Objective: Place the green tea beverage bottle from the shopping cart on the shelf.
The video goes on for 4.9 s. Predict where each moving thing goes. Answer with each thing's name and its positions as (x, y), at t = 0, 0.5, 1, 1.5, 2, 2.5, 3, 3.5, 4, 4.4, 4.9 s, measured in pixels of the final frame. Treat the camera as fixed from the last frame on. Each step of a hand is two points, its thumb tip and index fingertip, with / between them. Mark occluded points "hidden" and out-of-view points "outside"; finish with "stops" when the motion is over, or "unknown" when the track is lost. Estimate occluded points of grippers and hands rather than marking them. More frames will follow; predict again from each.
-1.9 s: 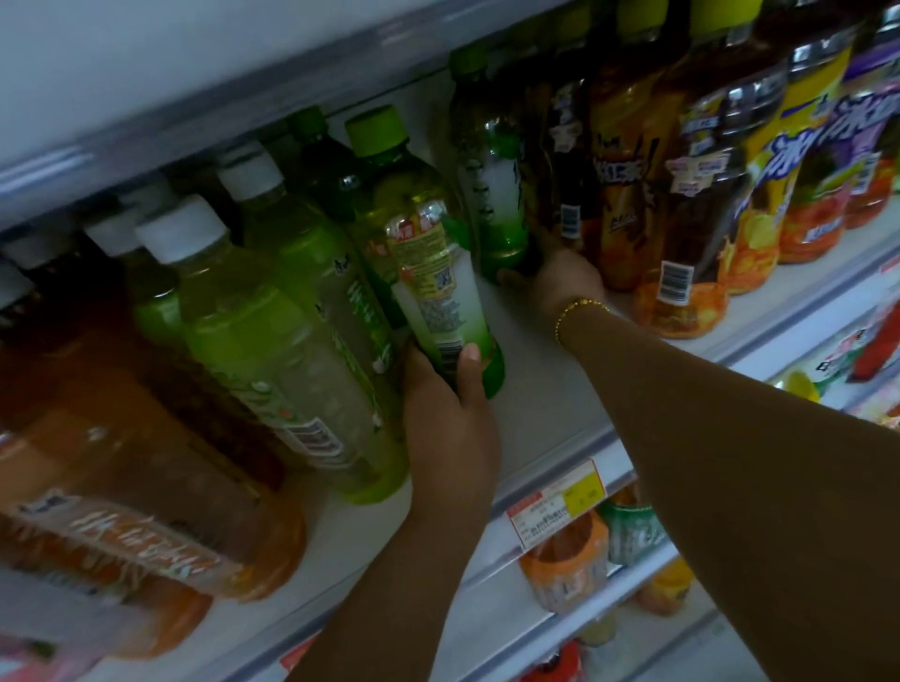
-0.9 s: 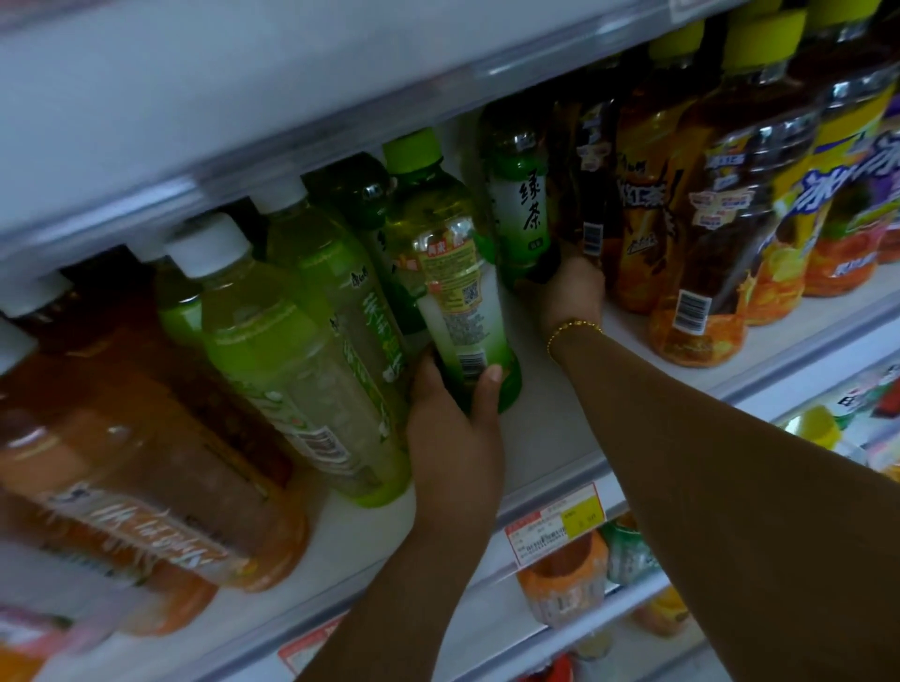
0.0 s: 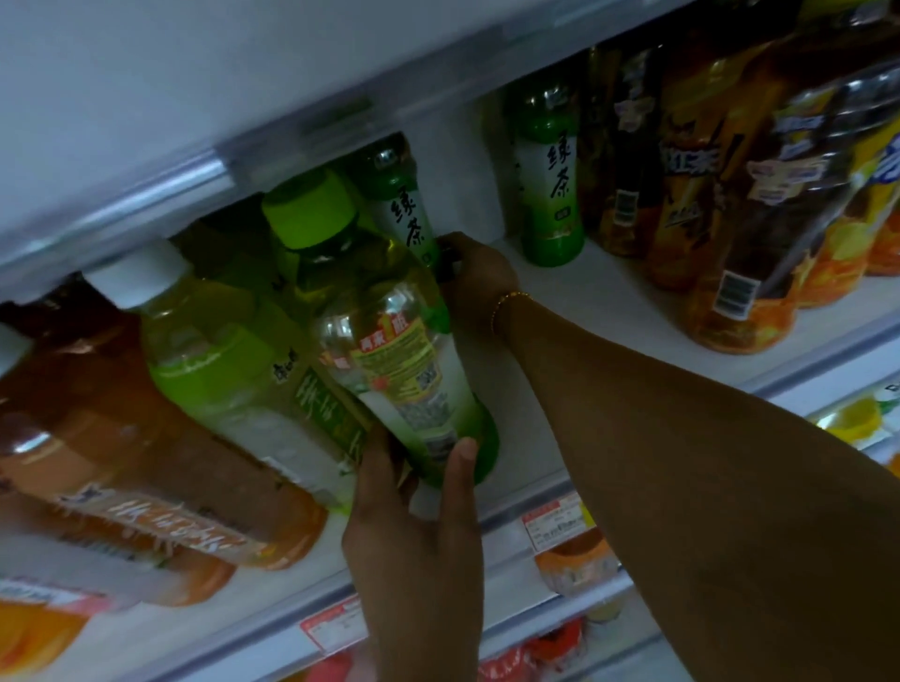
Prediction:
small green tea bottle: (391, 345) (396, 341) (395, 337) (390, 341) (387, 335) (402, 332) (475, 287) (564, 198) (585, 186) (576, 193) (553, 180)
small green tea bottle: (548, 169) (548, 169) (548, 169) (561, 146) (531, 146) (530, 143) (525, 156) (517, 158) (508, 161) stops
small green tea bottle: (398, 204) (488, 181) (484, 188) (484, 196) stops
left hand: (479, 446)/(410, 392) (483, 445)/(420, 395) (481, 443)/(424, 400) (483, 455)/(427, 404) (485, 454)/(425, 398) (484, 440)/(433, 405) (528, 385)/(469, 349) (615, 276)/(538, 263) (609, 290)/(559, 248) (613, 281)/(554, 249) (588, 264)/(535, 247)
right hand: (415, 288)/(432, 246) (474, 265)/(518, 230) (476, 273)/(541, 224) (521, 228)/(570, 208) (529, 231)/(574, 206) (519, 238)/(557, 195) (512, 254)/(546, 228) (661, 374)/(660, 397) (650, 361)/(652, 376) stops

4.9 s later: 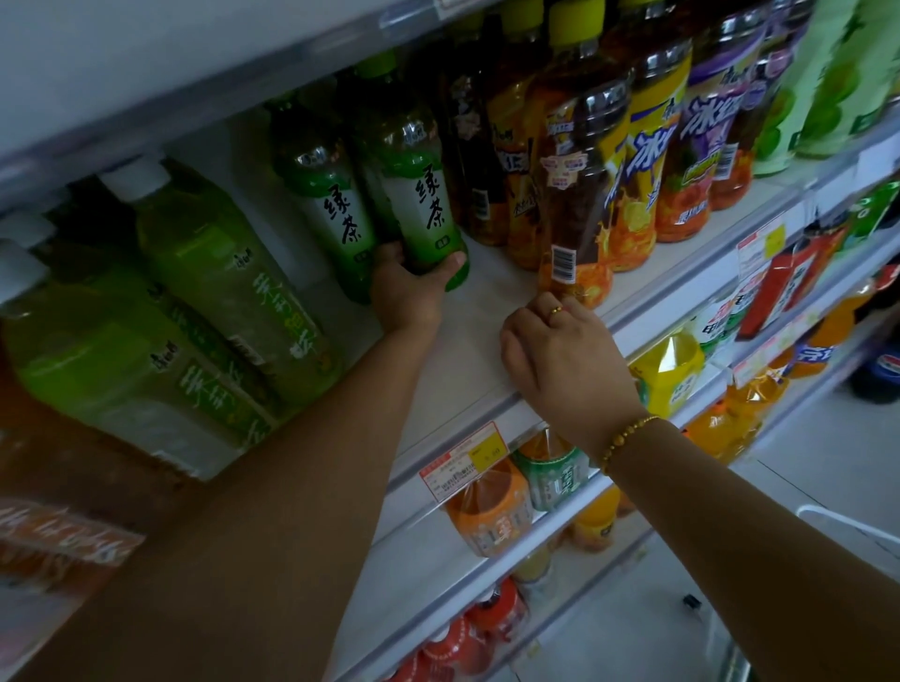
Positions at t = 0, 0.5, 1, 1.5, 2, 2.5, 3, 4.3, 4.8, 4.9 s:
small green tea bottle: (413, 183) (413, 183) (419, 201) stops
small green tea bottle: hidden hidden hidden (863, 629) (879, 627) outside (787, 184) (368, 296) (354, 280) (360, 270)
small green tea bottle: hidden hidden hidden outside outside outside hidden (468, 208) (444, 317) (470, 279)
left hand: (459, 254)/(416, 245) (448, 274)/(397, 275) (476, 265)/(466, 286) (831, 680)/(777, 598) (842, 629)/(847, 597) outside (631, 411)/(600, 317) (439, 323)/(364, 336) (396, 362)/(367, 351) (409, 334)/(361, 309)
right hand: (509, 323)/(517, 336) (507, 326)/(516, 337) (568, 334)/(562, 342) outside outside outside unknown

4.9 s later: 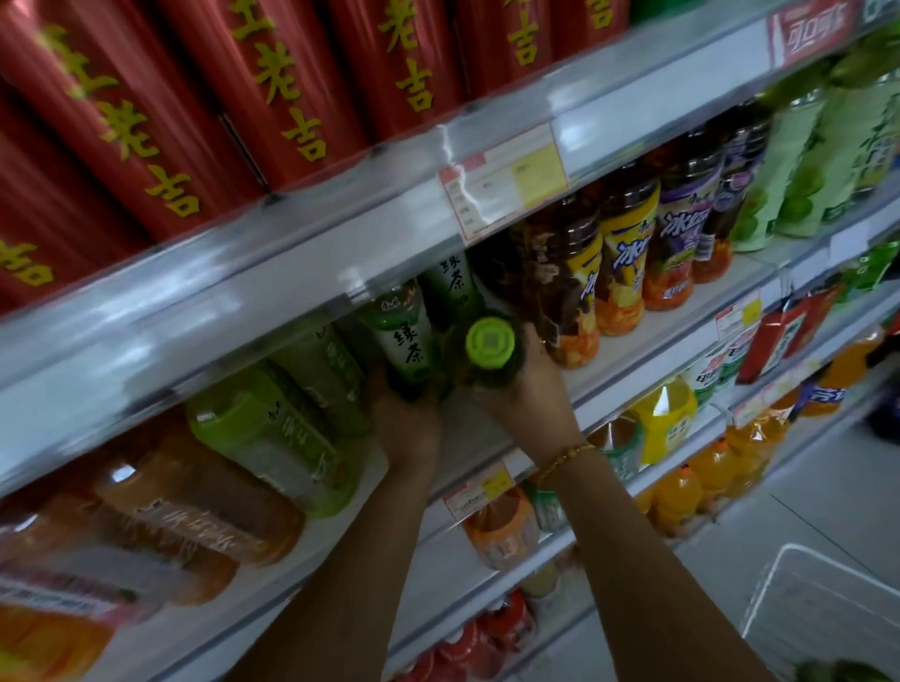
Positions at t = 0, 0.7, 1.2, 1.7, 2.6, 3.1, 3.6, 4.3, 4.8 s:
small green tea bottle: (401, 335) (404, 295) (402, 284) (386, 301) stops
small green tea bottle: (485, 352) (467, 315) (482, 302) (461, 284) (468, 297) stops
small green tea bottle: outside outside outside outside outside outside (869, 667) (585, 389) (400, 397)
small green tea bottle: outside outside outside outside outside outside outside (800, 386) (528, 347)
left hand: (437, 383)/(399, 359) (434, 335)/(395, 317) (438, 326)/(397, 316) (491, 342)/(468, 320) (624, 474)/(610, 512) outside/(859, 665) (890, 680)/(879, 644) (592, 456)/(556, 405) (393, 364)/(366, 330)
right hand: (458, 381)/(487, 332) (465, 360)/(489, 313) (493, 349)/(519, 310) (499, 356)/(497, 321) (694, 495)/(709, 529) outside outside outside (525, 298)/(569, 278)

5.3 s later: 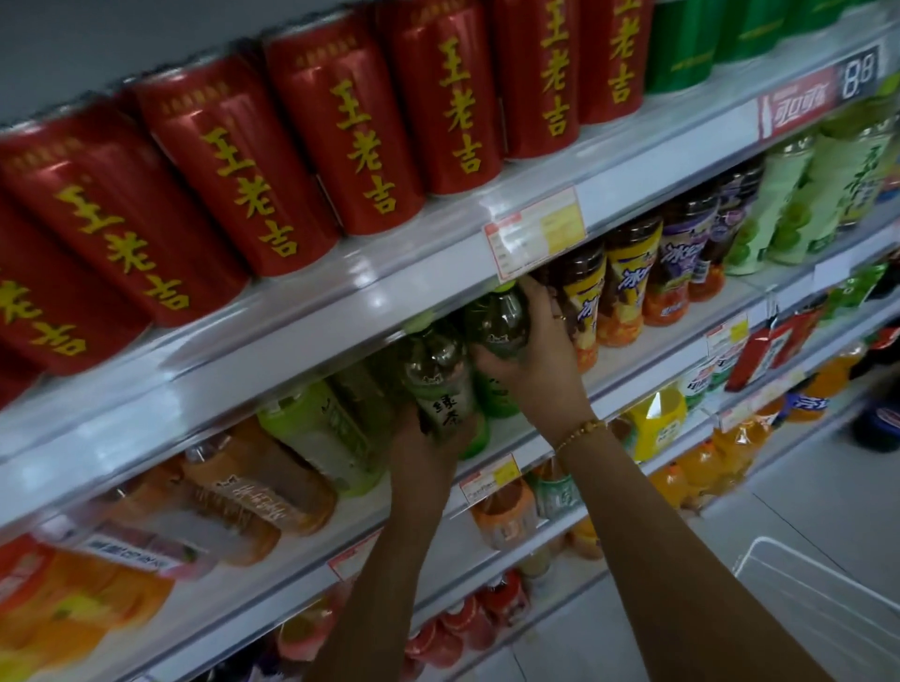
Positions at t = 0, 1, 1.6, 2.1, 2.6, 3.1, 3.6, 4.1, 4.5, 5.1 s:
small green tea bottle: (442, 382) (441, 321) (447, 354) stops
small green tea bottle: (498, 345) (513, 332) (517, 321) (516, 314) (521, 344) stops
left hand: (480, 421)/(445, 398) (472, 363)/(439, 353) (476, 433)/(456, 407) (468, 448)/(465, 438) (684, 633)/(671, 635) outside/(746, 667) outside/(780, 674) outside outside outside
right hand: (467, 348)/(504, 274) (501, 383)/(548, 345) (509, 375)/(547, 352) (513, 384)/(554, 343) (849, 672)/(861, 675) outside outside outside outside outside

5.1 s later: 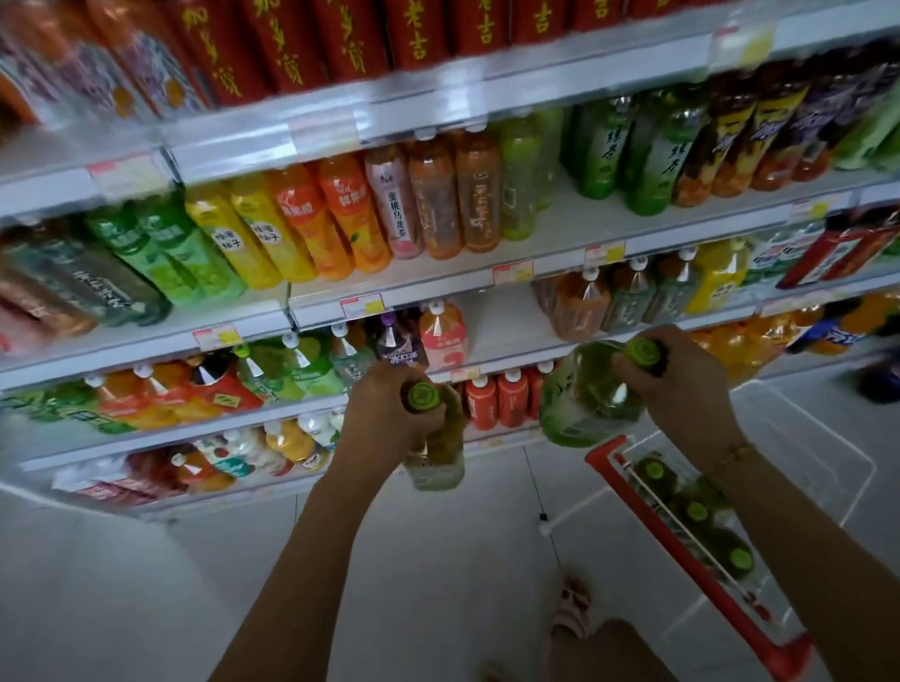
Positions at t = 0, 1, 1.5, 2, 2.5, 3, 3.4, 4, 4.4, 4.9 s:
large green tea bottle: (432, 433) (508, 318) (511, 319) (509, 309) (513, 270) (509, 255) (499, 275) (499, 275) (499, 275) hidden
large green tea bottle: (593, 391) (561, 340) (567, 339) (560, 354) (558, 357) (558, 351) (537, 347) (505, 317) (512, 281) (507, 278)
left hand: (440, 412)/(427, 386) (503, 330)/(508, 312) (510, 307)/(496, 291) (515, 314)/(489, 294) (513, 286)/(495, 289) (509, 270)/(497, 279) (538, 359)/(540, 320) (518, 327)/(492, 300) (520, 297)/(495, 274) (514, 291)/(496, 276)
right hand: (615, 358)/(630, 347) (568, 334)/(581, 323) (577, 323)/(582, 312) (568, 314)/(575, 309) (571, 315)/(576, 311) (574, 323)/(576, 314) (548, 317)/(550, 306) (516, 289)/(517, 268) (531, 346)/(537, 332) (565, 359)/(566, 345)

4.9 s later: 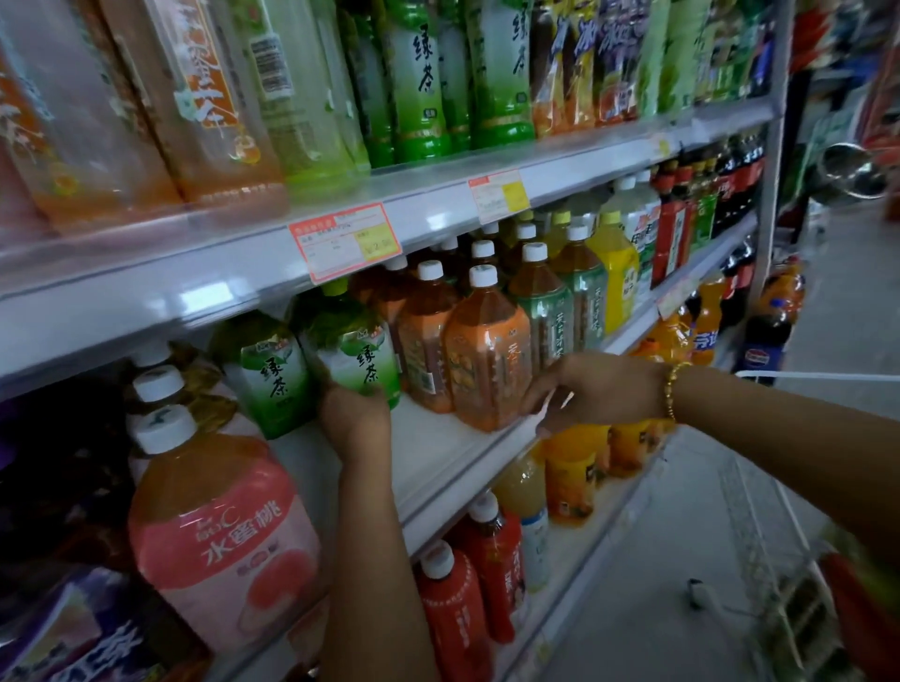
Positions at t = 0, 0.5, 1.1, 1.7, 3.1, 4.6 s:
large green tea bottle: hidden outside outside outside outside (343, 398)
large green tea bottle: hidden outside outside outside outside (437, 385)
white wire shopping cart with red handle: (816, 520) (816, 520) outside outside outside hidden
left hand: (374, 383)/(331, 374) (870, 546)/(857, 517) outside outside outside (313, 346)/(280, 317)
right hand: (536, 430)/(518, 412) outside outside outside outside (400, 308)/(420, 315)

